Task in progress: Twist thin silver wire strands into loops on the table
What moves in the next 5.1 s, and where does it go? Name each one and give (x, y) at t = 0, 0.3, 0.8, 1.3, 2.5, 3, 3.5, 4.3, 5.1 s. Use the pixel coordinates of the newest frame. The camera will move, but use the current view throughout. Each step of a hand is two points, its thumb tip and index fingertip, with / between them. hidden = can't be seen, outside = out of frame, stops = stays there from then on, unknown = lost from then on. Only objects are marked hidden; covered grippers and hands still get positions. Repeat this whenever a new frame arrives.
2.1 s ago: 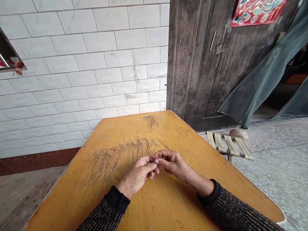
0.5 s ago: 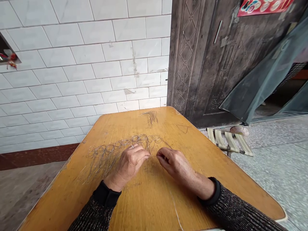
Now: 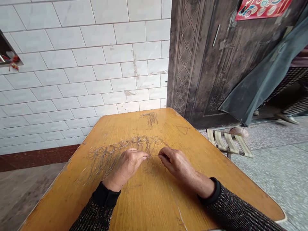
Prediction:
thin silver wire strand: (165, 172) (164, 171) (161, 169) (151, 159) hidden hidden hidden hidden hidden
thin silver wire strand: hidden hidden hidden hidden hidden hidden (168, 148) (170, 150) (169, 163)
left hand: (145, 158)/(149, 159) (141, 155)/(144, 158) (146, 157)/(149, 160) (127, 145)/(130, 147) (164, 170)/(164, 172) (149, 163)/(154, 166) (142, 156)/(149, 156) (143, 156)/(149, 156) (144, 148)/(144, 145)
right hand: (162, 156)/(161, 160) (163, 155)/(161, 159) (160, 157)/(160, 161) (153, 167)/(156, 170) (153, 117)/(153, 118) (163, 124)/(163, 126) (171, 146)/(170, 148) (169, 146)/(169, 147) (164, 159)/(165, 158)

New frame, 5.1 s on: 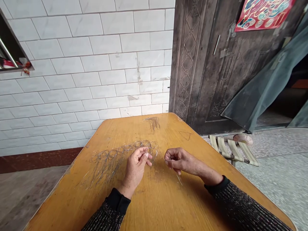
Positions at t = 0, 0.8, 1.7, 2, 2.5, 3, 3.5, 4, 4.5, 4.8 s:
thin silver wire strand: (172, 169) (157, 174) (160, 174) (162, 174) (161, 178) (163, 176) (165, 177) (168, 177) (175, 172) (174, 170)
left hand: (147, 152)/(148, 149) (148, 155)/(151, 155) (154, 157)/(153, 154) (154, 157)/(154, 156) (154, 157)/(155, 159) (160, 165)/(159, 160) (153, 164)/(155, 161) (151, 161)/(155, 162) (151, 161)/(154, 165) (138, 152)/(139, 154)
right hand: (168, 164)/(169, 163) (178, 153)/(176, 155) (157, 162)/(159, 164) (158, 161)/(161, 162) (161, 159)/(159, 159) (159, 153)/(162, 160) (161, 151)/(163, 157) (162, 152)/(165, 157) (163, 153)/(166, 158) (168, 147)/(170, 152)

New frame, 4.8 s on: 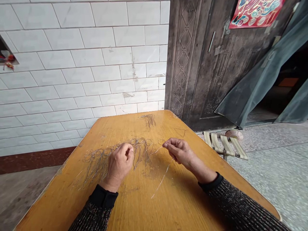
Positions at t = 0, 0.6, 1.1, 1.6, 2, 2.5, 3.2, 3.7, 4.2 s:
thin silver wire strand: (168, 167) (166, 172) (166, 175) (163, 175) (158, 176) (164, 179) (160, 181) (160, 181) (157, 183)
left hand: (132, 151)/(133, 153) (145, 159)/(149, 160) (142, 157)/(144, 158) (147, 162)/(148, 164) (142, 158)/(143, 160) (144, 162)/(143, 167) (141, 158)/(146, 155) (143, 160)/(146, 160) (143, 161)/(146, 163)
right hand: (162, 144)/(165, 150) (155, 153)/(158, 160) (155, 157)/(158, 162) (153, 162)/(153, 163) (151, 161)/(151, 163) (154, 164)/(154, 173) (150, 168)/(148, 169) (150, 165)/(147, 172) (150, 175)/(148, 182)

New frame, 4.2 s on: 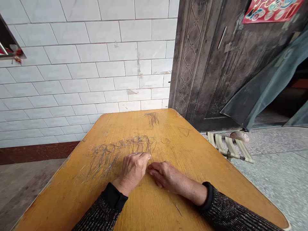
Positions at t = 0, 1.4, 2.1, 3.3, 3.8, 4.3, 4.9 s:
thin silver wire strand: (159, 180) (149, 168) (147, 167) (149, 173) (161, 182) (159, 178) (161, 174)
left hand: (146, 158)/(149, 161) (142, 151)/(145, 154) (139, 148)/(141, 152) (145, 154)/(148, 159) (152, 158)/(156, 152) (151, 168)/(152, 159) (145, 161)/(147, 158)
right hand: (153, 172)/(150, 179) (150, 177)/(148, 181) (147, 176)/(147, 182) (159, 166)/(161, 174) (153, 163)/(156, 166) (155, 159)/(153, 159) (160, 156)/(158, 156)

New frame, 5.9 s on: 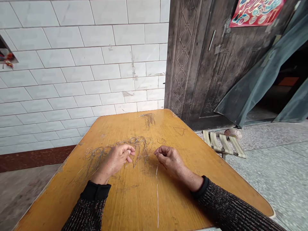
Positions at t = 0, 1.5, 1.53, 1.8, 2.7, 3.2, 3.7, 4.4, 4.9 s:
thin silver wire strand: (157, 173) (156, 174) (156, 174) (155, 174) (159, 169) (159, 168) (159, 168) (158, 167) (150, 173)
left hand: (131, 151)/(135, 153) (138, 155)/(136, 162) (138, 155)/(136, 161) (137, 154)/(134, 160) (140, 155)/(141, 156) (139, 154)/(139, 156) (138, 153)/(136, 158) (149, 158)/(148, 164) (154, 159)/(152, 164)
right hand: (157, 157)/(155, 157) (154, 158)/(153, 159) (154, 158)/(153, 158) (155, 158)/(154, 158) (157, 153)/(158, 156) (157, 153)/(158, 156) (157, 156)/(156, 157) (159, 147)/(157, 149) (156, 148)/(155, 149)

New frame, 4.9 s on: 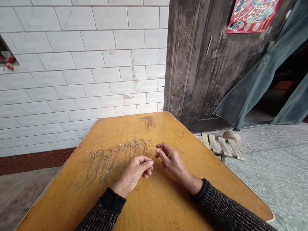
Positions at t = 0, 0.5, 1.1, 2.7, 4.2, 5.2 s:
thin silver wire strand: (151, 176) (144, 166) (143, 165) hidden hidden hidden
thin silver wire strand: hidden hidden hidden (161, 125) (151, 156) (154, 157)
left hand: (154, 162)/(152, 167) (141, 151)/(140, 153) (138, 151)/(138, 148) (160, 189)/(159, 192) (147, 154)/(149, 154) (152, 158)/(155, 163)
right hand: (157, 151)/(155, 151) (145, 175)/(148, 179) (145, 175)/(148, 180) (161, 125)/(162, 129) (155, 160)/(155, 161) (155, 157)/(155, 161)

